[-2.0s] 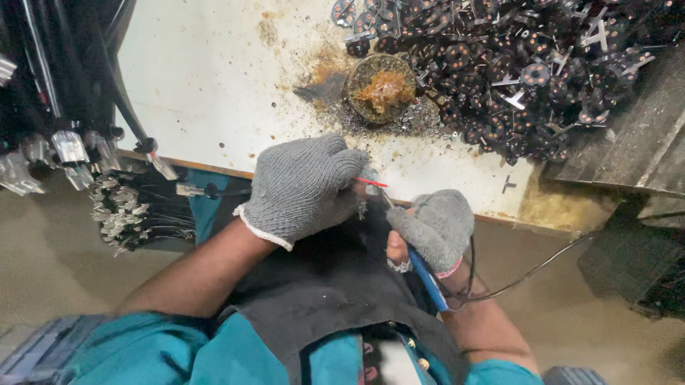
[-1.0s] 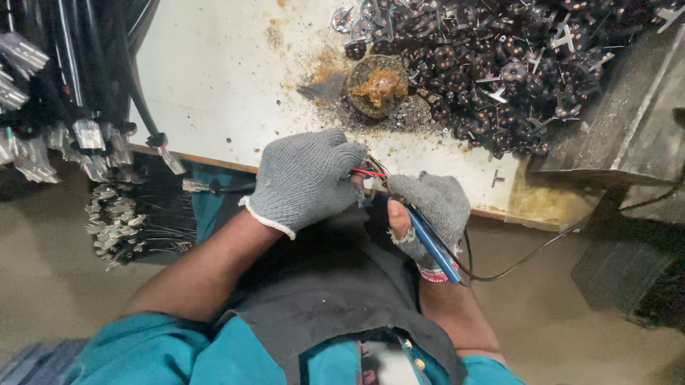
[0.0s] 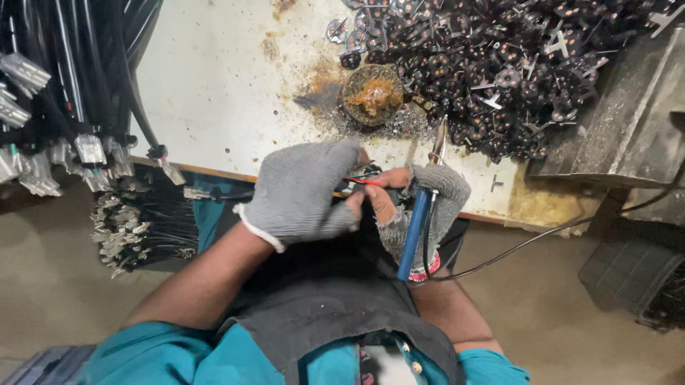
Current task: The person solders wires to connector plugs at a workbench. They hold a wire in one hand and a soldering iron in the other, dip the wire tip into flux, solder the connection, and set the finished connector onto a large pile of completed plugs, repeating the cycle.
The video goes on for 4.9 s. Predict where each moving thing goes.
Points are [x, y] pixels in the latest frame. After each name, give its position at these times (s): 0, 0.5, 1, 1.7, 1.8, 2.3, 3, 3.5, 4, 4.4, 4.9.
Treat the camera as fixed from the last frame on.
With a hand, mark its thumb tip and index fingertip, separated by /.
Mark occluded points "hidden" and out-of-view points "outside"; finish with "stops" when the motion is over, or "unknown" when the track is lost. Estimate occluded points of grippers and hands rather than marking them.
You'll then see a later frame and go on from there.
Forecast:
blue-handled soldering iron: [424, 201] [425, 203] [439, 211] [450, 203] [445, 197] [439, 195] [437, 199] [428, 223] [431, 228] [398, 206] [400, 204]
black cable with coloured wires and round plug: [308, 190] [306, 194] [310, 214] [292, 154] [287, 124] [291, 119] [291, 120] [309, 212] [309, 228] [300, 192] [301, 188]
left hand: [359, 192]/[355, 166] [352, 192]/[356, 169] [360, 208]/[362, 198] [345, 141]/[330, 138] [338, 115]/[326, 106] [339, 107]/[327, 99] [343, 105]/[329, 98] [347, 230]/[346, 220] [359, 240]/[349, 237] [338, 200]/[338, 181] [345, 189]/[341, 169]
right hand: [371, 182]/[420, 172] [373, 190]/[400, 188] [379, 203]/[390, 197] [402, 182]/[438, 174] [396, 171]/[421, 165] [390, 166]/[396, 165] [389, 175]/[408, 178] [365, 201]/[393, 176] [374, 217]/[386, 202] [365, 184]/[379, 183] [360, 185]/[368, 169]

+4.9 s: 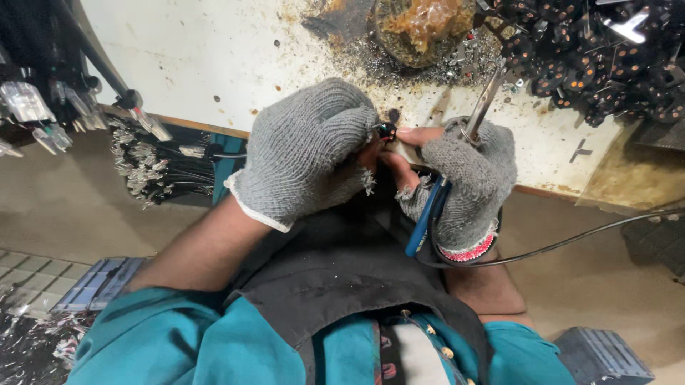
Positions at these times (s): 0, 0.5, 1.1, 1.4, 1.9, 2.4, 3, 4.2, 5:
blue-handled soldering iron: [443, 180] [445, 179] [443, 193] [439, 223] [425, 228] [427, 225] [426, 225] [618, 165] [597, 148]
left hand: [370, 155]/[367, 129] [377, 150]/[379, 121] [373, 156]/[376, 128] [371, 165]/[374, 137] [374, 172]/[380, 129] [376, 159]/[377, 129] [376, 158]/[375, 131] [375, 162]/[373, 141] [378, 155]/[378, 131]
right hand: [391, 149]/[404, 131] [395, 152]/[411, 142] [394, 173]/[409, 144] [397, 213]/[417, 180] [404, 201]/[414, 205] [398, 206]/[397, 197] [403, 206]/[406, 191] [563, 116]/[646, 123] [530, 103]/[602, 102]

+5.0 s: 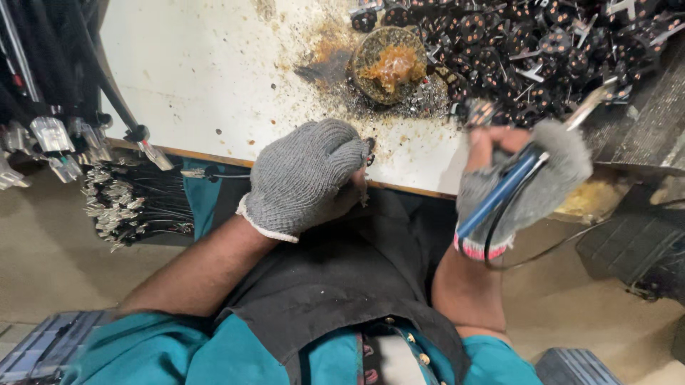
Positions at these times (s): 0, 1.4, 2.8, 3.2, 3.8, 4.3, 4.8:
blue-handled soldering iron: [530, 164] [406, 213] [468, 192] [420, 193] [412, 190] [468, 219] [452, 240]
black cable with coloured wires: [109, 86] [109, 86] [109, 86] [109, 86] [112, 77] [300, 233] [318, 233]
round black connector plug: [482, 112] [405, 144] [404, 142] [389, 147] [370, 152] stops
left hand: [360, 177]/[360, 156] [356, 177]/[358, 159] [310, 183]/[310, 166] outside [99, 38]/[55, 29] [296, 255]/[296, 237] [373, 253]/[379, 211]
right hand: [477, 131]/[528, 129] [390, 183]/[395, 174] [395, 173]/[421, 142] [396, 163]/[404, 155] [362, 172]/[389, 153] [405, 211]/[410, 190] [386, 228]/[389, 222]

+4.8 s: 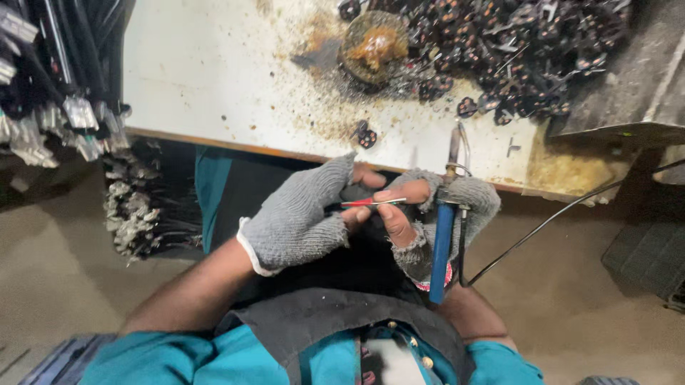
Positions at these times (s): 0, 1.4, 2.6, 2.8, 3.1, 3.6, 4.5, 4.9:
blue-handled soldering iron: [446, 212] [439, 199] [403, 164] [424, 173] [419, 198] [416, 206] [415, 212] [406, 222]
black cable with coloured wires: [316, 210] [314, 194] [287, 82] [303, 149] [311, 151] stops
left hand: [367, 221]/[372, 183] [365, 199]/[356, 188] [335, 71]/[323, 71] [345, 142]/[334, 137] [353, 162]/[350, 138] [354, 166]/[349, 141] [355, 166]/[355, 134] [357, 168]/[355, 132]
right hand: [382, 204]/[384, 199] [379, 191]/[385, 187] [359, 149]/[375, 130] [373, 165]/[387, 141] [391, 203]/[407, 167] [389, 189]/[395, 174] [392, 197]/[394, 180] [381, 204]/[388, 210]

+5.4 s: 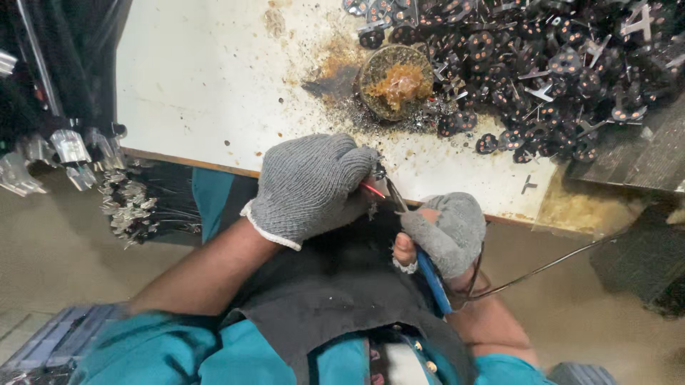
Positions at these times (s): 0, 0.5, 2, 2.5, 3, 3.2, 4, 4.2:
blue-handled soldering iron: [418, 250] [441, 211] [439, 224] [440, 216] [446, 224] [449, 224] [446, 215] [454, 232]
black cable with coloured wires: [320, 186] [319, 184] [310, 207] [318, 200] [312, 206] [319, 210] [317, 207] [298, 210]
round black connector plug: [379, 170] [379, 171] [375, 180] [375, 166] [380, 179] [375, 191] [378, 172] [356, 161]
left hand: [366, 196]/[366, 168] [363, 192]/[370, 166] [356, 207]/[352, 188] [357, 199]/[355, 186] [351, 202]/[372, 193] [361, 213]/[368, 198] [367, 211]/[357, 202] [358, 192]/[340, 192]
right hand: [393, 231]/[399, 221] [415, 213]/[437, 172] [381, 217]/[409, 205] [384, 192]/[389, 196] [388, 209]/[451, 199] [387, 210]/[442, 202] [383, 196]/[388, 192] [395, 208]/[426, 200]

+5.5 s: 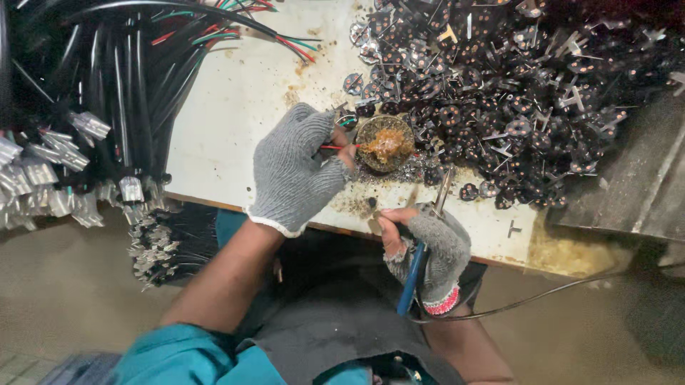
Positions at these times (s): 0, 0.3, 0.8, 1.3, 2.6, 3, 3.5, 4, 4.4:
blue-handled soldering iron: [421, 247] [424, 251] [440, 263] [407, 250] [417, 283] [403, 291] [401, 287] [407, 293] [402, 289]
black cable with coloured wires: [305, 163] [290, 209] [321, 262] [321, 231] stops
round black connector plug: [346, 119] [341, 154] [385, 239] [369, 217] stops
left hand: [350, 153]/[337, 147] [336, 201]/[323, 195] [366, 292]/[354, 273] [356, 229]/[346, 221] [361, 223]/[355, 213] [356, 235]/[354, 214] [361, 225]/[359, 208] [358, 231]/[357, 212] [360, 231]/[359, 212]
right hand: [386, 215]/[391, 214] [384, 218]/[391, 214] [382, 244]/[403, 229] [375, 222]/[384, 207] [387, 275]/[396, 248] [382, 273]/[382, 258] [382, 267]/[388, 270] [396, 273]/[395, 259] [379, 274]/[378, 261]

